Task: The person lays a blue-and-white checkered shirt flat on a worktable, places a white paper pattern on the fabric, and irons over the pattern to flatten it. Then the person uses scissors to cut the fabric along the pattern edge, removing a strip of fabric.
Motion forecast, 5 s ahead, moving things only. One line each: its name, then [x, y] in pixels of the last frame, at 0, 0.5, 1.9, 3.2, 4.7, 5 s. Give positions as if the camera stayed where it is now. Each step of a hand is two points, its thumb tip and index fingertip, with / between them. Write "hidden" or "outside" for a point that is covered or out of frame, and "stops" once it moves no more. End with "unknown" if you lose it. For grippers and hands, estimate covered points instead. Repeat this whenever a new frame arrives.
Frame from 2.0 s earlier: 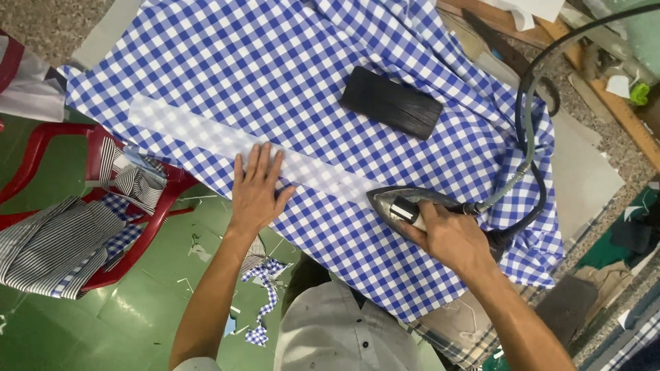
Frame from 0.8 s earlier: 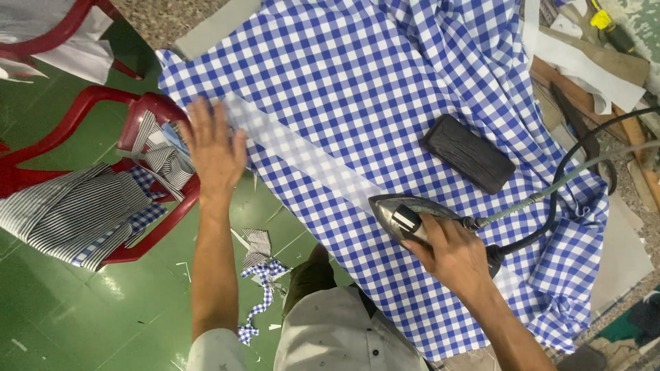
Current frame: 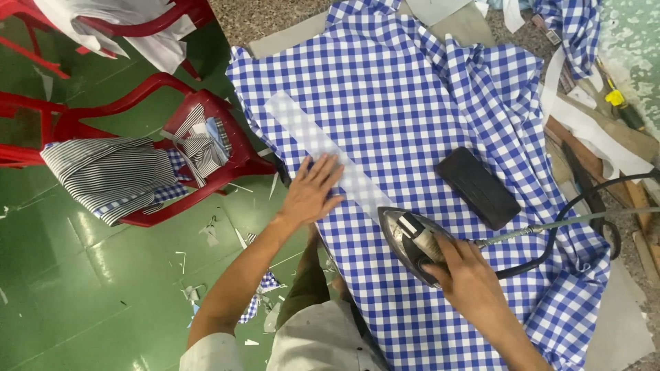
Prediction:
steam iron: [425, 247] [418, 238] [349, 161] [510, 322] [460, 222] [376, 187]
black rectangular weight block: [477, 188] [477, 188] [477, 188] [471, 185] [439, 294] [439, 294]
left hand: [345, 198]/[345, 165] [320, 158]/[318, 128] [300, 135]/[297, 109] [486, 214]/[506, 184] [384, 245]/[385, 243] [318, 158]/[322, 131]
right hand: [427, 269]/[437, 236] [406, 244]/[430, 235] [331, 162]/[356, 158] [483, 324]/[506, 305] [463, 227]/[484, 203] [358, 187]/[378, 170]

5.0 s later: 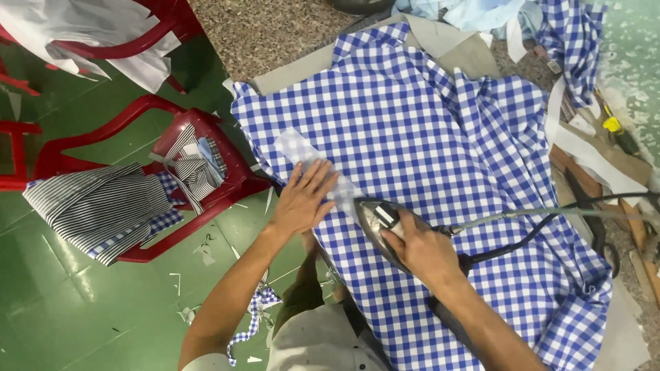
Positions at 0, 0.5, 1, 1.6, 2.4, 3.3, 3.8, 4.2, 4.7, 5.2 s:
steam iron: [400, 233] [383, 220] [364, 201] [299, 148] [299, 140] [354, 193] [383, 218] [340, 194] [288, 153] [289, 153]
blue-and-white checkered shirt fabric: [423, 201] [423, 201] [423, 201] [417, 174] [412, 177] [417, 198] [417, 198] [419, 184] stops
left hand: [337, 202]/[339, 174] [307, 172]/[306, 145] [237, 138]/[224, 127] [248, 144]/[253, 150] [232, 154]/[238, 156] [309, 169]/[302, 140] [305, 167]/[300, 137] [232, 138]/[260, 138] [254, 143]/[259, 147] [255, 145]/[260, 151]
right hand: [382, 235]/[400, 215] [368, 224]/[392, 214] [351, 203]/[374, 194] [286, 144]/[313, 138] [272, 139]/[295, 132] [331, 187]/[355, 184] [362, 215]/[380, 205] [327, 191]/[348, 181] [267, 142]/[295, 139] [270, 144]/[295, 139]

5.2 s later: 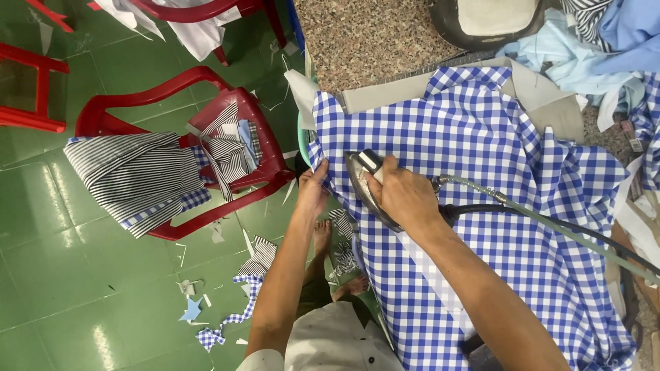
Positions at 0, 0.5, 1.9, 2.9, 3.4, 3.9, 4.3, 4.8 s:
steam iron: [382, 189] [381, 188] [445, 263] [448, 267] [442, 259] [448, 271] [505, 351] outside
black rectangular weight block: [474, 350] [474, 350] hidden [370, 308] [365, 176] [365, 173] [367, 175] [370, 181]
blue-and-white checkered shirt fabric: [472, 225] [467, 221] [459, 241] stops
left hand: [326, 159]/[329, 165] [328, 158]/[330, 164] [328, 163]/[305, 160] [385, 345]/[396, 303] [361, 202]/[396, 180] [360, 198]/[395, 181] [363, 204]/[400, 183] [371, 212]/[405, 189]
right hand: [366, 177]/[388, 175] [366, 172]/[387, 172] [427, 254]/[442, 251] [428, 262]/[443, 254] [423, 257]/[442, 242] [429, 260]/[443, 258] [484, 344]/[499, 334] outside

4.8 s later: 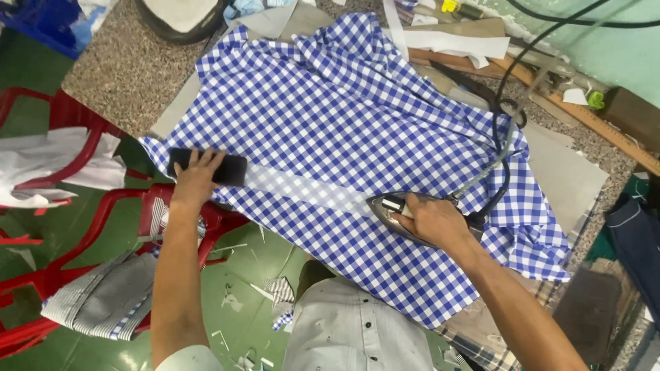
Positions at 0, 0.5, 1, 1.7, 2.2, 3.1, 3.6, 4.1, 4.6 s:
steam iron: [418, 216] [419, 217] [420, 219] [421, 218] [396, 209] [366, 209] [479, 236] [483, 237] [491, 241]
black rectangular weight block: [207, 167] [322, 198] [258, 166] [258, 166] [250, 162] [240, 170] [397, 211] [417, 212] [416, 216]
left hand: [215, 186]/[225, 152] [326, 218]/[342, 190] [358, 214]/[357, 206] [203, 189]/[186, 195] [261, 181]/[273, 154] [245, 194]/[259, 161] [399, 232]/[417, 209] [421, 234]/[434, 211] [419, 236]/[431, 213]
right hand: [396, 218]/[411, 209] [397, 218]/[413, 211] [398, 218]/[414, 212] [398, 218]/[411, 209] [371, 208]/[385, 198] [334, 216]/[350, 205] [477, 219]/[498, 227] [487, 216]/[506, 227] [494, 226]/[515, 231]

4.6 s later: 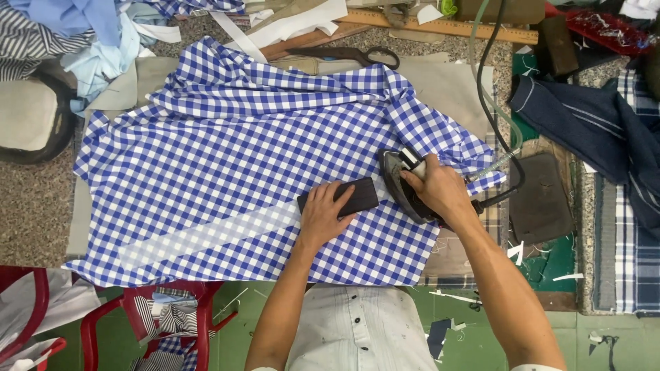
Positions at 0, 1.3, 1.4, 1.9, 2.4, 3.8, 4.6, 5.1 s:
steam iron: [415, 185] [538, 193] [544, 196] stops
black rectangular weight block: [338, 200] [388, 192] [371, 198] [326, 216] [325, 213] [404, 96] stops
large tailor's scissors: [345, 55] [345, 55] [345, 55] [345, 55] [361, 52] hidden [454, 268] [443, 246]
blue-and-white checkered shirt fabric: [273, 170] [273, 170] [263, 182] [273, 197] [277, 173] stops
left hand: [355, 214]/[353, 189] [404, 207]/[406, 182] [386, 210]/[388, 184] [347, 220]/[336, 195] [346, 219]/[336, 193] [384, 205]/[365, 186] [379, 219]/[356, 199] [378, 219]/[356, 200]
right hand: [400, 176]/[424, 169] [525, 221]/[563, 188] [493, 166]/[502, 147] [379, 112]/[374, 112] [393, 68]/[379, 46] unknown

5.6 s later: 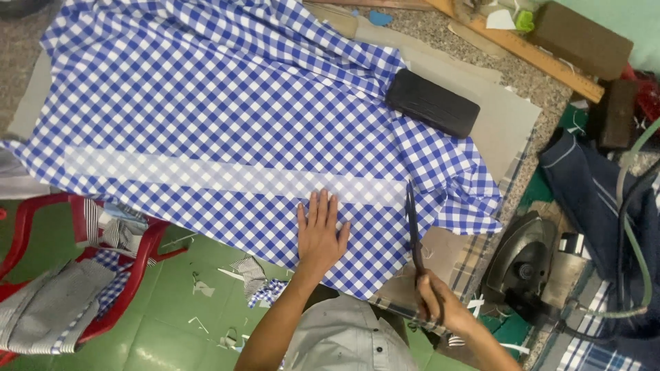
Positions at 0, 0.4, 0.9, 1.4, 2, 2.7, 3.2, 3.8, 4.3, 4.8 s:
large tailor's scissors: [418, 253] [490, 220] [477, 203] [490, 214] [476, 215] [489, 204] [486, 189] [479, 190] [464, 189] [461, 189]
blue-and-white checkered shirt fabric: [258, 134] [258, 134] [258, 134] [258, 134] [258, 134] [258, 134] [302, 175] stops
left hand: [349, 223]/[335, 195] [387, 251]/[353, 233] [397, 247]/[360, 230] [413, 251]/[377, 234] [413, 250]/[377, 232] [416, 245]/[388, 226] [484, 191]/[455, 165] [416, 252]/[383, 229] [416, 252]/[382, 229] [364, 230]/[332, 204]
right hand: [421, 278]/[408, 284] [502, 230]/[508, 244] [502, 216]/[480, 213] [524, 228]/[507, 236] [500, 222]/[486, 224] [513, 217]/[502, 216] [516, 199]/[501, 202] [501, 197]/[483, 199] [486, 198]/[475, 200] [477, 200]/[468, 202]

